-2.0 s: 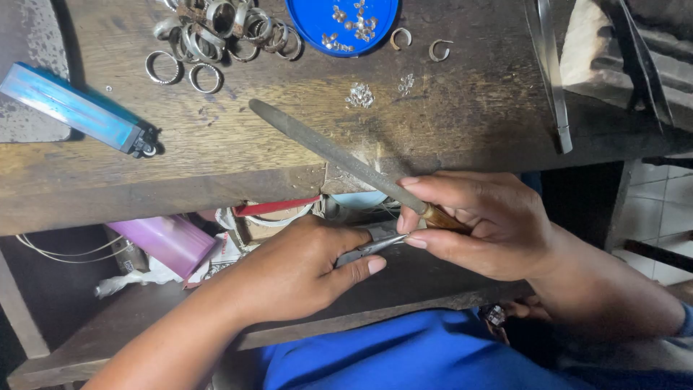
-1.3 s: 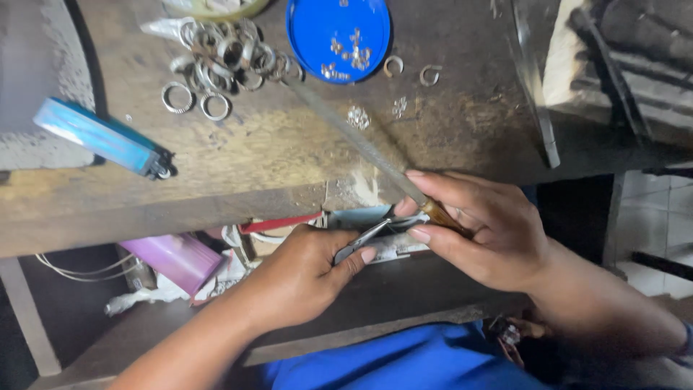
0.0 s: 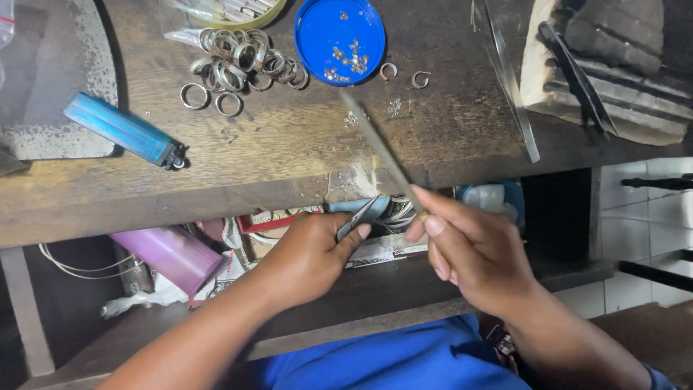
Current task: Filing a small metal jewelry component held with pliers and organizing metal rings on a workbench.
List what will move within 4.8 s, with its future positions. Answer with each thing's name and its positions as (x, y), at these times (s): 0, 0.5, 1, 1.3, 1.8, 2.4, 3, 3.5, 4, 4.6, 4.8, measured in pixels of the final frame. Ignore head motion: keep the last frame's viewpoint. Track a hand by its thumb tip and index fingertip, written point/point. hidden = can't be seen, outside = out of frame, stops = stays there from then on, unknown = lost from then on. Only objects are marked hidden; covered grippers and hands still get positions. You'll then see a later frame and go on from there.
metal file with wooden handle: (390, 163) (381, 181) (386, 175) (385, 173) (424, 231) (426, 239) (413, 227) (425, 237) (430, 235) (419, 230) (392, 188)
needle-nose pliers: (350, 225) (364, 255) (364, 259) (364, 257) (347, 226) stops
left hand: (367, 228)/(343, 253) (380, 266)/(363, 271) (382, 269)/(355, 277) (382, 266)/(350, 276) (365, 227)/(340, 250) stops
right hand: (433, 225)/(415, 189) (410, 243)/(414, 199) (407, 241)/(418, 198) (407, 241)/(416, 197) (459, 266)/(440, 232) (462, 272)/(442, 239) (443, 261)/(425, 229) (462, 272)/(443, 239) (468, 268)/(446, 237) (454, 265)/(433, 231) (436, 224)/(414, 191)

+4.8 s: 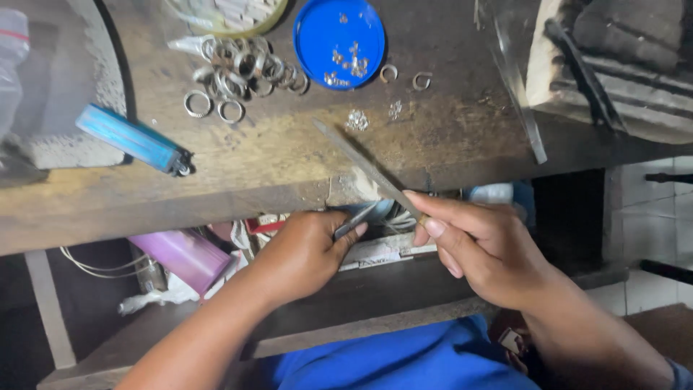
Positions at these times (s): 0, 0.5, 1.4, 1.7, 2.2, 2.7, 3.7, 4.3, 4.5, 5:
metal file with wooden handle: (390, 190) (383, 148) (451, 72) (456, 72) (394, 96) (476, 60) (398, 32) (413, 66) (403, 66) (350, 70)
needle-nose pliers: (349, 225) (353, 240) (299, 222) (303, 225) (304, 227) (303, 225) (307, 223) (303, 230) (303, 230) (298, 224)
left hand: (365, 229)/(342, 250) (377, 244)/(347, 263) (345, 216)/(327, 244) (344, 216)/(327, 239) (347, 216)/(327, 240) (345, 213)/(325, 238) (342, 213)/(307, 237) (339, 219)/(332, 234) (339, 219)/(332, 236) (338, 215)/(312, 243)
right hand: (433, 226)/(412, 192) (400, 217)/(392, 154) (454, 120)/(452, 59) (455, 126)/(456, 70) (427, 142)/(434, 97) (455, 113)/(452, 62) (390, 99)/(400, 41) (435, 119)/(418, 88) (426, 120)/(423, 81) (403, 123)/(392, 74)

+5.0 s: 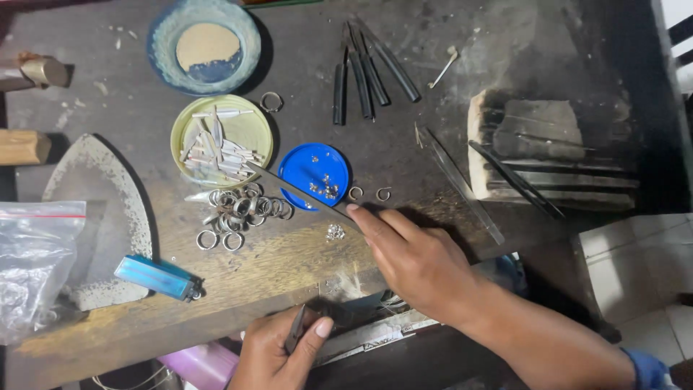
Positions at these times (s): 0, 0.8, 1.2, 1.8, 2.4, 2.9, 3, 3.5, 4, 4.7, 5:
metal file with wooden handle: (323, 208) (328, 213) (377, 190) (336, 281) (373, 214) (358, 215) (353, 217) (339, 251) (372, 224) (380, 225) (382, 226)
needle-nose pliers: (293, 333) (295, 326) (312, 279) (308, 294) (297, 283) (292, 285) (292, 284) (301, 295) (325, 297) (351, 311) (352, 310)
tiny silver jewelry component: hidden hidden hidden hidden hidden (348, 287) (350, 285) (357, 293) (365, 287) (376, 278) (376, 278)
left hand: (327, 321)/(307, 348) (329, 321)/(321, 339) (352, 269)/(349, 295) (348, 288)/(359, 312) (347, 284)/(354, 297) (343, 292)/(353, 287) (345, 292)/(353, 287) (352, 295)/(362, 299) (356, 302)/(374, 291) (367, 319)/(357, 327) (367, 318)/(353, 327)
right hand: (369, 241)/(354, 209) (378, 249)/(359, 211) (390, 238)/(395, 204) (365, 289)/(363, 263) (369, 282)/(372, 231) (368, 289)/(360, 236) (365, 293)/(357, 240) (365, 289)/(360, 259) (379, 285)/(367, 214) (384, 280)/(364, 210) (383, 278)/(367, 208)

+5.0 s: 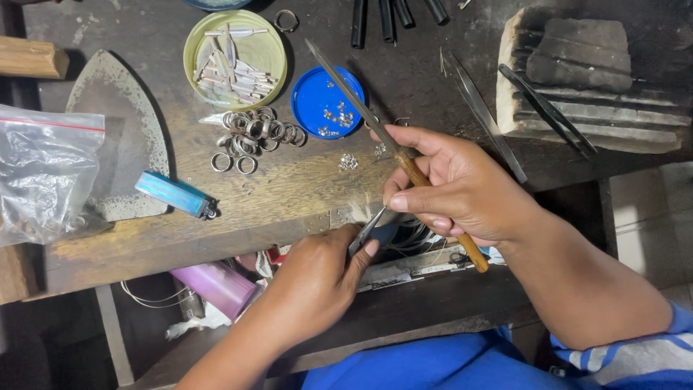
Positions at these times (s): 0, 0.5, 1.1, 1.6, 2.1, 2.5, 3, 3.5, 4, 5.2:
metal file with wooden handle: (394, 149) (395, 149) (395, 151) (396, 148) (396, 150) (394, 148) (394, 135) (394, 139) (396, 138) (395, 112)
needle-nose pliers: (361, 238) (360, 238) (361, 239) (363, 238) (364, 239) (360, 237) (361, 244) (361, 246) (361, 247) (358, 268)
tiny silver jewelry component: (387, 206) (389, 205) (390, 207) (391, 208) (392, 211) (388, 209) (392, 210) (392, 215) (392, 217) (383, 245)
left hand: (375, 245)/(361, 255) (374, 244)/(355, 257) (374, 246)/(357, 251) (372, 245)/(355, 250) (370, 248)/(355, 250) (367, 245)/(354, 248) (381, 250)/(357, 268) (381, 251)/(357, 268) (380, 253)/(361, 261) (376, 271)/(344, 294)
right hand: (393, 202)/(380, 132) (396, 203)/(384, 130) (395, 205)/(381, 131) (396, 205)/(385, 132) (397, 206)/(384, 133) (400, 201)/(385, 131) (396, 225)/(398, 139) (397, 230)/(402, 147) (397, 230)/(400, 149) (395, 157)/(385, 102)

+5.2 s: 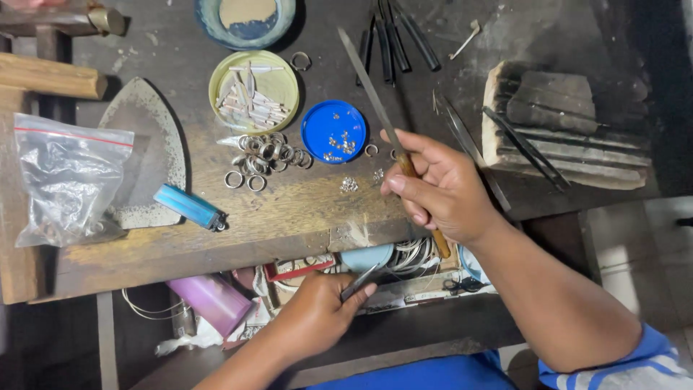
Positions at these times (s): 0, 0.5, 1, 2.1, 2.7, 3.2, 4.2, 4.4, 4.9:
metal file with wooden handle: (394, 143) (393, 136) (402, 138) (406, 275) (392, 258) (395, 257) (374, 231) (377, 229) (377, 225)
needle-nose pliers: (355, 285) (353, 279) (346, 275) (352, 270) (351, 269) (349, 270) (360, 299) stops
tiny silver jewelry component: (379, 264) (377, 258) (369, 251) (376, 247) (375, 247) (374, 247) (391, 285) stops
left hand: (372, 289)/(341, 310) (371, 282)/(343, 302) (364, 277)/(335, 298) (365, 271)/(344, 295) (363, 272)/(341, 294) (362, 272)/(338, 294) (381, 306)/(358, 316) stops
right hand: (393, 181)/(385, 134) (392, 169)/(381, 128) (410, 173)/(397, 127) (436, 302)/(416, 272) (423, 283)/(403, 257) (429, 278)/(404, 257) (395, 287)/(400, 248) stops

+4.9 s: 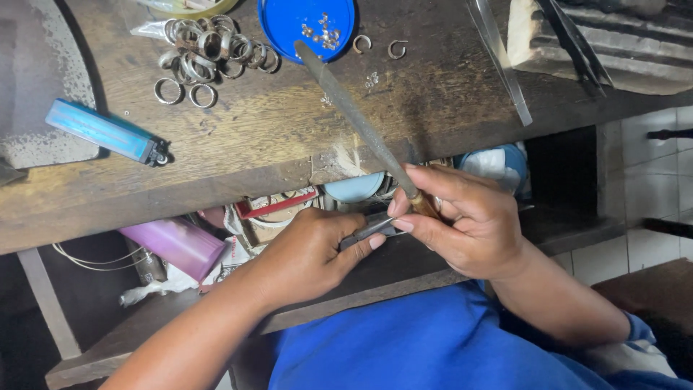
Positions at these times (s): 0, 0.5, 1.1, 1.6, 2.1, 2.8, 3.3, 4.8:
metal file with wooden handle: (377, 145) (369, 150) (419, 211) (382, 188) (373, 178) (399, 133) (370, 161) (380, 188)
needle-nose pliers: (357, 235) (357, 231) (338, 203) (340, 204) (341, 204) (349, 221) (355, 242) (338, 202)
tiny silver jewelry component: (394, 218) (389, 213) (361, 173) (361, 173) (362, 172) (384, 198) (397, 227) (364, 173)
left hand: (382, 244)/(357, 251) (379, 237)/(349, 252) (357, 207)/(325, 233) (361, 206)/(335, 234) (360, 206)/(338, 233) (367, 229)/(343, 247) (376, 255)/(343, 266) (354, 205)/(327, 232)
right hand: (402, 224)/(413, 170) (397, 218)/(406, 167) (450, 248)/(430, 210) (413, 230)/(396, 193) (406, 221)/(389, 185) (424, 207)/(427, 154) (395, 230)/(401, 176) (413, 222)/(393, 188)

